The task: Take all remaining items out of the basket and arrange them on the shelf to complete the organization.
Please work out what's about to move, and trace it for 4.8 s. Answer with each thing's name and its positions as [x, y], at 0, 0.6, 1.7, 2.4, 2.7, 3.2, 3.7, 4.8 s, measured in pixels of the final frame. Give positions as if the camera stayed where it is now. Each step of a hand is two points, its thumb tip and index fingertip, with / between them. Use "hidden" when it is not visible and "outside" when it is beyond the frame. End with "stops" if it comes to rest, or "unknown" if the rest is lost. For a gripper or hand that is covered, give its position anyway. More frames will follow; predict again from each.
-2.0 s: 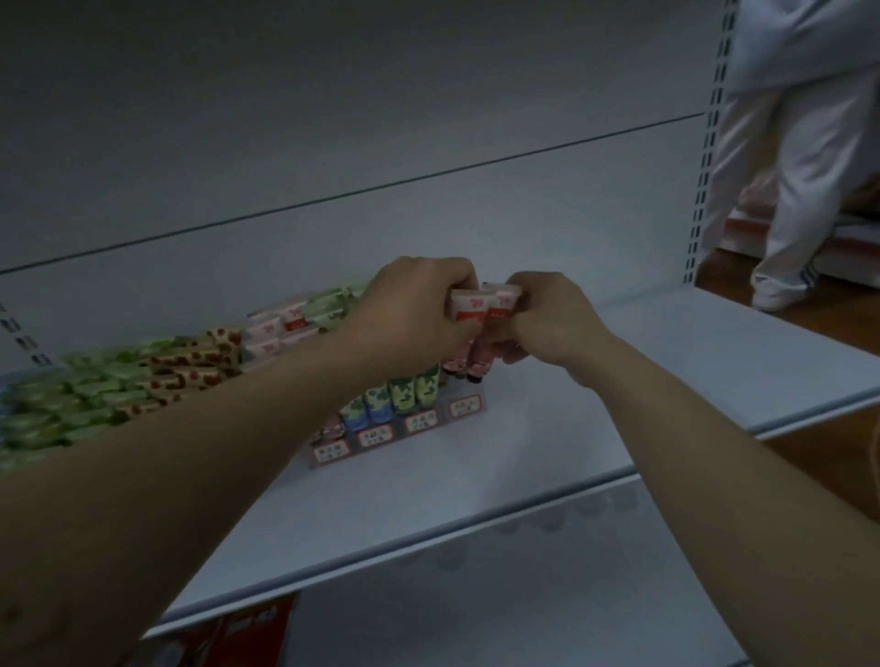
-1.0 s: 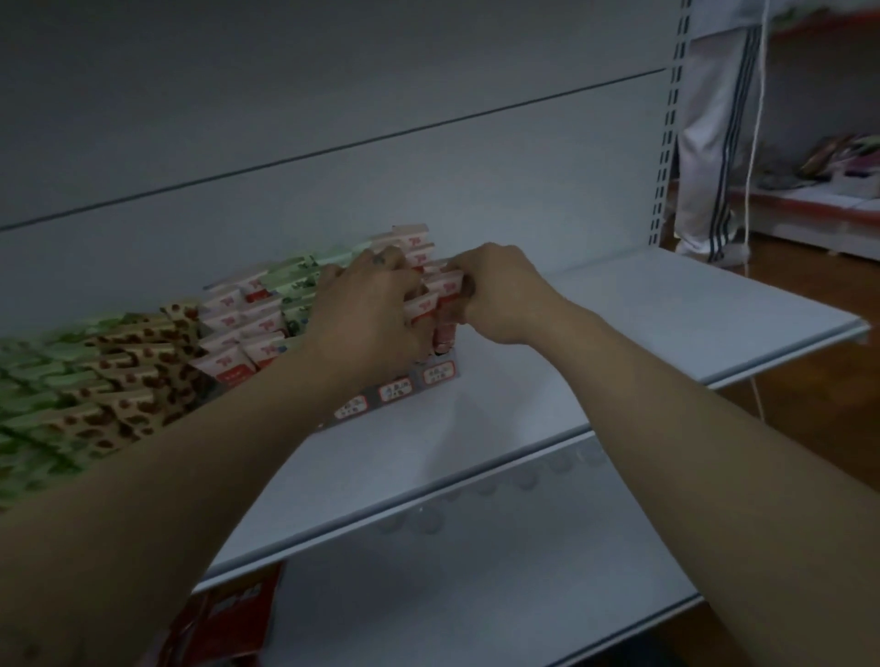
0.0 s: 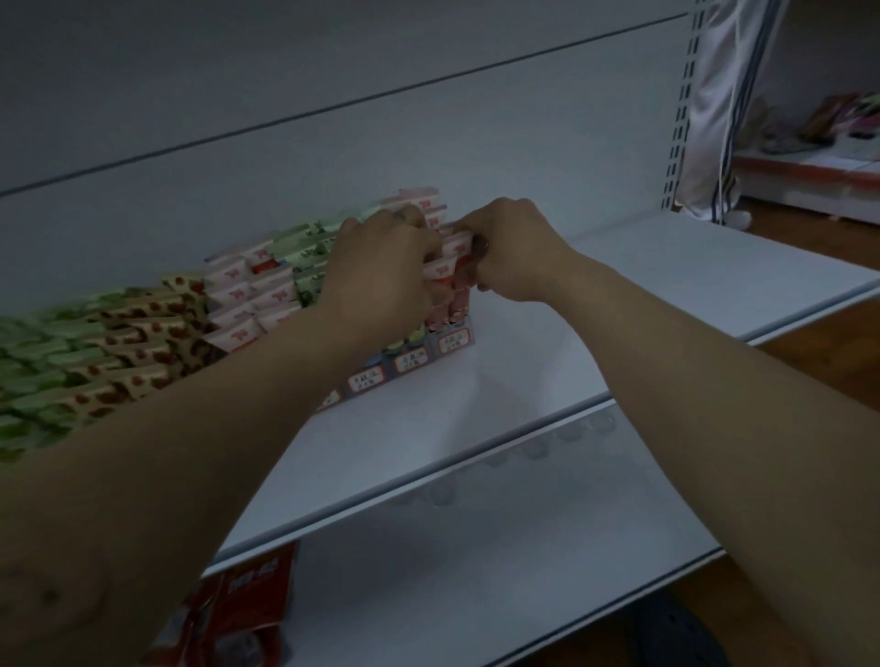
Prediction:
pink hand cream tube with black cap: [440, 286] [442, 280] [443, 292] [444, 308] stops
pink hand cream tube with black cap: [459, 271] [462, 271] [468, 279] [476, 292] stops
left hand: [448, 280]/[433, 254] [458, 269]/[441, 247] [456, 285]/[442, 250] [353, 335]/[345, 274] [115, 456]/[86, 378] outside outside outside
right hand: [467, 265]/[456, 253] [472, 267]/[458, 261] [482, 287]/[464, 273] [461, 300]/[481, 215] [220, 361]/[214, 220] outside outside outside

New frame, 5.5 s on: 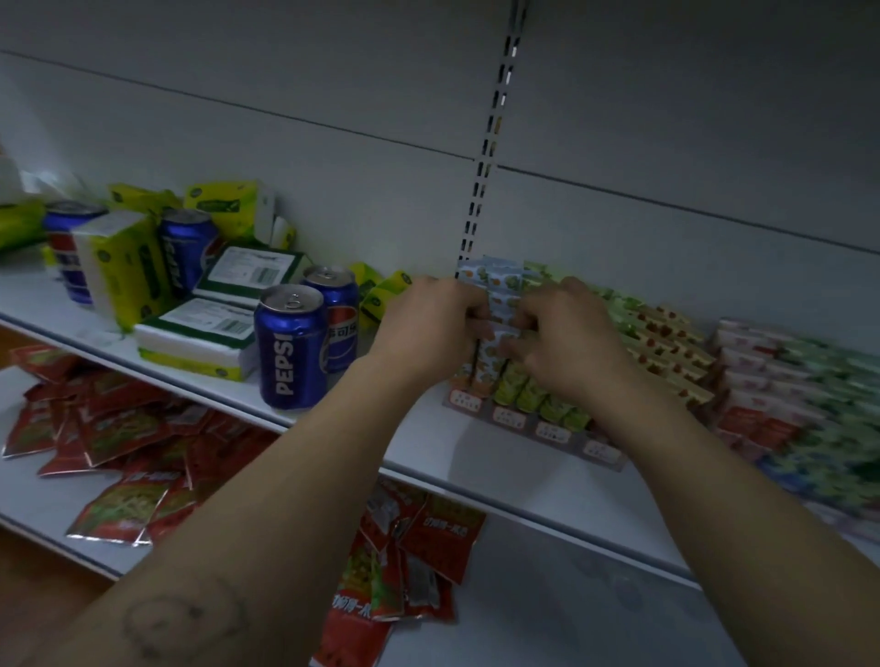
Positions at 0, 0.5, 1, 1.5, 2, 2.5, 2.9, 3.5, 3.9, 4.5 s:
left hand: [482, 321]/[478, 329] [511, 335]/[523, 292] [545, 356]/[555, 322] [546, 350]/[552, 321] [583, 374]/[586, 345] [586, 369]/[613, 344] [575, 362]/[594, 349] [575, 375]/[591, 325] [652, 415]/[666, 372] [642, 386]/[653, 371]
right hand: [496, 339]/[525, 340] [609, 372]/[611, 307] [569, 380]/[578, 341] [575, 372]/[581, 350] [612, 364]/[600, 341] [618, 365]/[613, 352] [619, 365]/[610, 352] [652, 396]/[656, 327] [678, 415]/[668, 376] [681, 393]/[664, 362]

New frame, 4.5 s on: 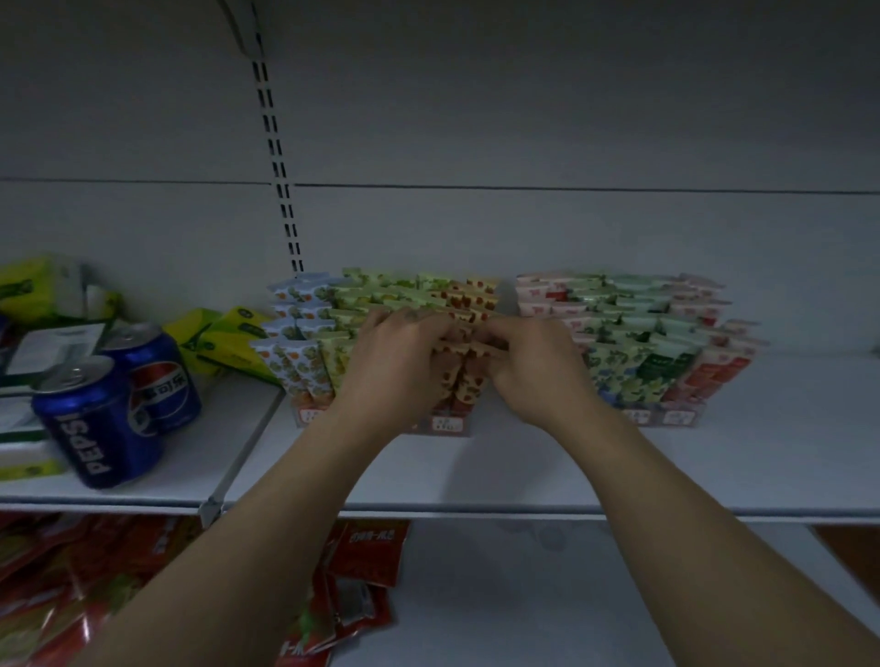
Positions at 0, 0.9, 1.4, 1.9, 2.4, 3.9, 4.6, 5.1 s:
left hand: [446, 358]/[452, 341] [448, 309]/[452, 313] [453, 288]/[457, 286] [446, 299]/[452, 306] [444, 302]/[449, 310] [331, 258]/[347, 245] [396, 291]/[405, 293] [363, 271]/[373, 260]
right hand: [481, 354]/[464, 330] [488, 329]/[470, 326] [490, 308]/[480, 302] [493, 318]/[477, 303] [496, 314]/[471, 308] [464, 280]/[458, 259] [425, 306]/[417, 310] [473, 256]/[458, 248]

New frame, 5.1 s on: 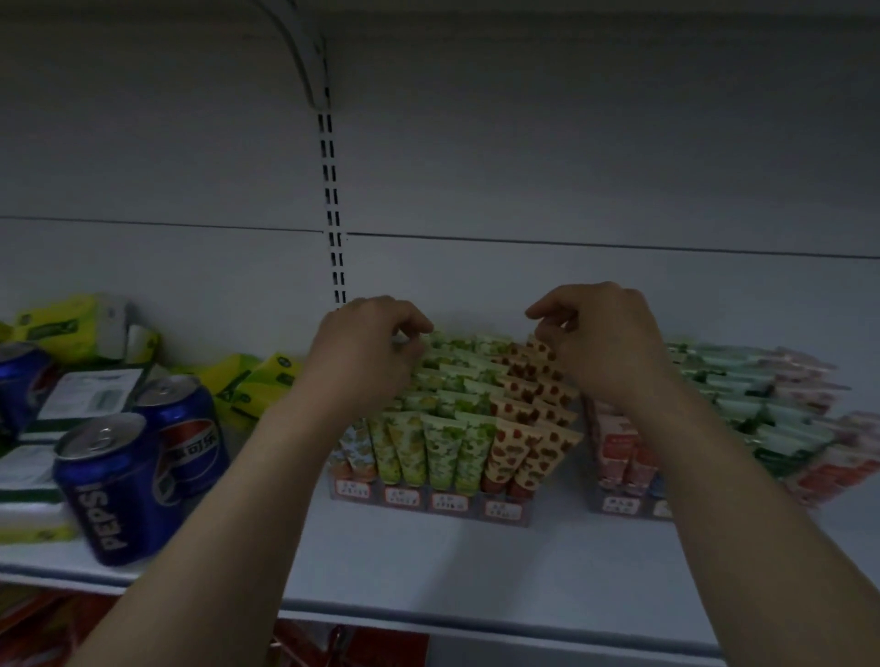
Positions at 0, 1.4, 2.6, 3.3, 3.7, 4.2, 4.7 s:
left hand: [420, 333]/[430, 320] [433, 326]/[446, 329] [413, 361]/[429, 352] [389, 419]/[401, 398] [373, 410]/[378, 412] [332, 376]/[343, 367] [317, 382]/[332, 373]
right hand: [542, 321]/[525, 311] [482, 355]/[469, 346] [456, 396]/[451, 385] [392, 409]/[392, 394] [386, 416]/[401, 416] [373, 368]/[374, 365] [354, 376]/[347, 375]

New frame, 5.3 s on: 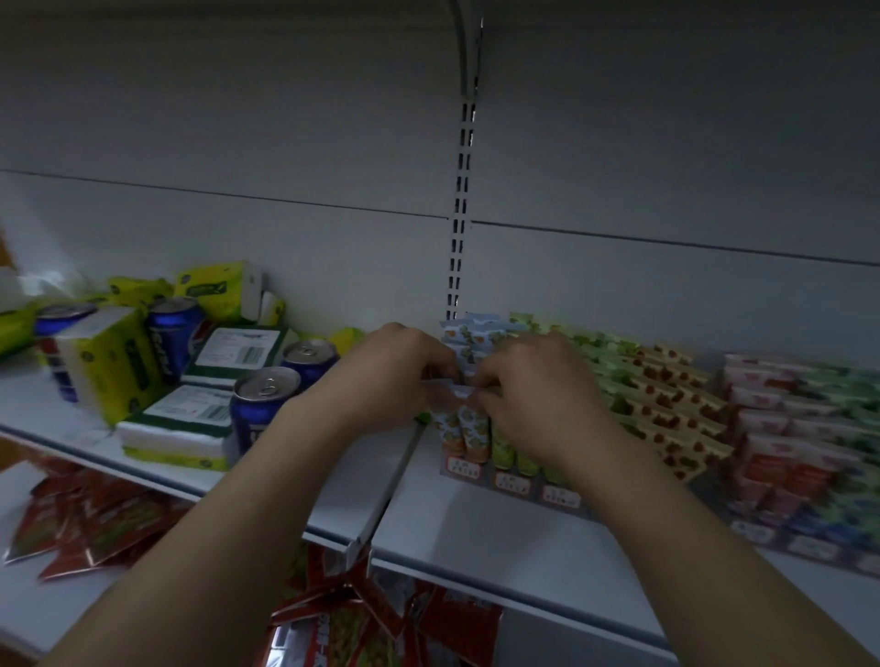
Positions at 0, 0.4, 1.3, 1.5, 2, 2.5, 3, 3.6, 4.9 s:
left hand: [465, 394]/[458, 387] [481, 352]/[482, 348] [510, 367]/[535, 356] [511, 371]/[533, 368] [510, 372]/[529, 371] [506, 315]/[518, 312] [535, 333]/[559, 332] [515, 347]/[533, 346] [524, 310]/[535, 304]
right hand: [459, 380]/[461, 379] [513, 361]/[507, 320] [543, 375]/[552, 381] [546, 375]/[553, 382] [547, 372]/[553, 378] [618, 319]/[611, 308] [554, 358]/[548, 347] [546, 354]/[547, 357] [593, 317]/[588, 318]

